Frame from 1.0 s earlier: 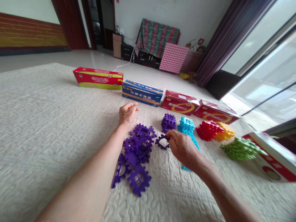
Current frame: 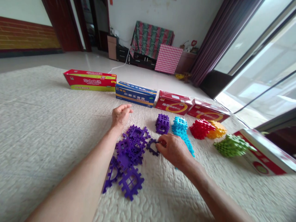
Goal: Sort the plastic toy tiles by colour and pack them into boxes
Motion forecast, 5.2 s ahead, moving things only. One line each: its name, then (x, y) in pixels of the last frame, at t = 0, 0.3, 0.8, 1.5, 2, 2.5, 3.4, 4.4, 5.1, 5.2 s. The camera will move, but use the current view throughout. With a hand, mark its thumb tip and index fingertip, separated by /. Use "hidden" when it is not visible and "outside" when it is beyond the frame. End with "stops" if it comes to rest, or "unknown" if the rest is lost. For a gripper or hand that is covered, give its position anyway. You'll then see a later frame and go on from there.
purple square tile with round hole: (153, 147) (159, 137) (162, 130) (158, 125) (158, 125) (158, 125) hidden hidden hidden hidden
purple square cut-out tile: hidden hidden hidden (138, 139) (147, 138) (153, 148) (161, 130) (159, 127) stops
purple square frame tile: (136, 133) (136, 133) (136, 133) (136, 133) (136, 133) (136, 133) (136, 133) (136, 133) (150, 146) (152, 147)
right hand: (160, 144)/(160, 147) (165, 134)/(163, 133) (169, 129)/(167, 125) (146, 142)/(142, 139) (153, 138)/(152, 137) (159, 156)/(156, 151) (165, 137)/(162, 126) (142, 141)/(138, 133) (160, 147)/(152, 147) (164, 149)/(154, 147)

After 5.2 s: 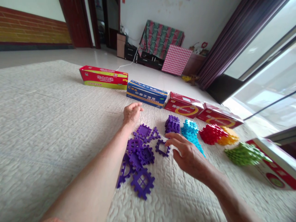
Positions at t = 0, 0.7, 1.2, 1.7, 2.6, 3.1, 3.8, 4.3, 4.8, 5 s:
purple square frame tile: (163, 148) (172, 136) stops
purple square frame tile: (146, 154) (146, 154) (146, 154) (146, 154) (149, 151) (150, 152) (158, 147) (159, 149) (159, 153) (159, 152)
left hand: (140, 108)/(142, 105) (140, 108)/(142, 105) (141, 108)/(142, 105) (140, 108)/(142, 105) (140, 108)/(142, 106) (142, 112)/(145, 109) stops
right hand: (176, 151)/(165, 148) (174, 144)/(174, 133) (175, 142)/(175, 130) (156, 161)/(151, 148) (155, 159)/(151, 147) (156, 160)/(151, 152) (164, 144)/(157, 138) (158, 157)/(156, 142) (157, 161)/(155, 143) (156, 161)/(155, 145)

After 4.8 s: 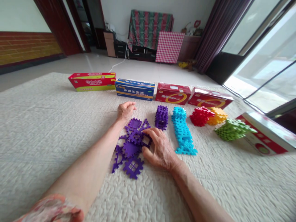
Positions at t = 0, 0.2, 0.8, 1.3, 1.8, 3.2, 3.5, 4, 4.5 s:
purple square frame tile: (146, 141) (147, 139) (161, 124) (160, 126) (159, 126) (159, 126) hidden hidden hidden
purple square lattice tile: hidden hidden (136, 136) (136, 136) (135, 138) (145, 144) (159, 128) (159, 128) (163, 129)
right hand: (146, 148)/(143, 133) (146, 148)/(143, 134) (164, 131)/(161, 119) (161, 133)/(158, 122) (146, 147)/(134, 139) (151, 150)/(142, 140) (159, 134)/(159, 120) (160, 134)/(161, 120) (157, 138)/(152, 132)

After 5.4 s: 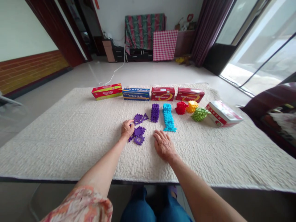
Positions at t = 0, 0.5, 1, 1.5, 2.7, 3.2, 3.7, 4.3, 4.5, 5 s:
solid purple square tile: (138, 118) (138, 118) (138, 118) (138, 118) (146, 114) (155, 121) stops
left hand: (132, 124)/(135, 121) (133, 124)/(135, 122) (133, 124)/(135, 122) (133, 123)/(135, 121) (143, 113)/(144, 113) (151, 118)/(154, 117) (152, 117)/(154, 115) (137, 118)/(140, 116) (134, 119)/(137, 118) (138, 132)/(141, 130)
right hand: (156, 141)/(153, 135) (155, 141)/(152, 134) (151, 135)/(147, 130) (151, 136)/(147, 130) (151, 135)/(147, 130) (150, 135)/(147, 131) (151, 136)/(147, 130) (152, 136)/(148, 131) (156, 139)/(151, 133) (156, 139)/(151, 133)

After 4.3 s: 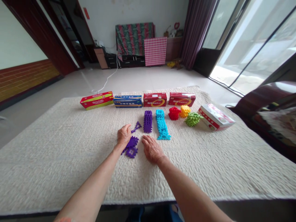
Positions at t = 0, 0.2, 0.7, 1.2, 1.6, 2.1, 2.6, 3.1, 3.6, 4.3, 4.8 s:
solid purple square tile: (132, 142) (132, 142) (131, 143) (147, 129) (147, 130) (146, 130) (146, 130) (146, 130) (146, 130) hidden hidden
solid purple square tile: hidden hidden hidden (135, 142) (135, 142) (135, 142) (135, 142) (133, 142) (134, 135) (147, 131) (148, 132)
left hand: (129, 128)/(132, 125) (126, 129)/(129, 127) (130, 143)/(134, 141) (144, 131)/(149, 125) (143, 130)/(147, 125) (140, 127)/(144, 122) (136, 127)/(138, 124) (132, 143)/(136, 140) (133, 136)/(137, 137) (144, 129)/(147, 129) (145, 130)/(148, 127)
right hand: (146, 147)/(141, 141) (149, 149)/(144, 143) (150, 150)/(144, 144) (150, 149)/(146, 146) (150, 149)/(146, 146) (150, 148)/(146, 146) (150, 148)/(146, 145) (150, 148)/(146, 145) (153, 151)/(148, 148) (160, 152)/(154, 148) (172, 129)/(167, 125)

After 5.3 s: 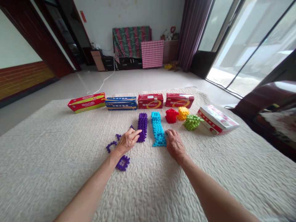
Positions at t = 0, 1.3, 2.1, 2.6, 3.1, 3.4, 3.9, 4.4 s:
purple four-pane window tile: (123, 163) (123, 162) (129, 155) (141, 139) (142, 139) (142, 139) (142, 139) hidden
purple square tile with arch opening: (111, 147) (111, 147) (111, 147) (111, 147) (114, 146) (114, 146) (113, 144) (139, 144)
left hand: (139, 136)/(142, 131) (123, 161)/(126, 153) (124, 158)/(133, 150) (138, 145)/(141, 134) (115, 143)/(113, 139) (115, 143)/(115, 143) (110, 141)/(113, 140) (137, 141)/(140, 140)

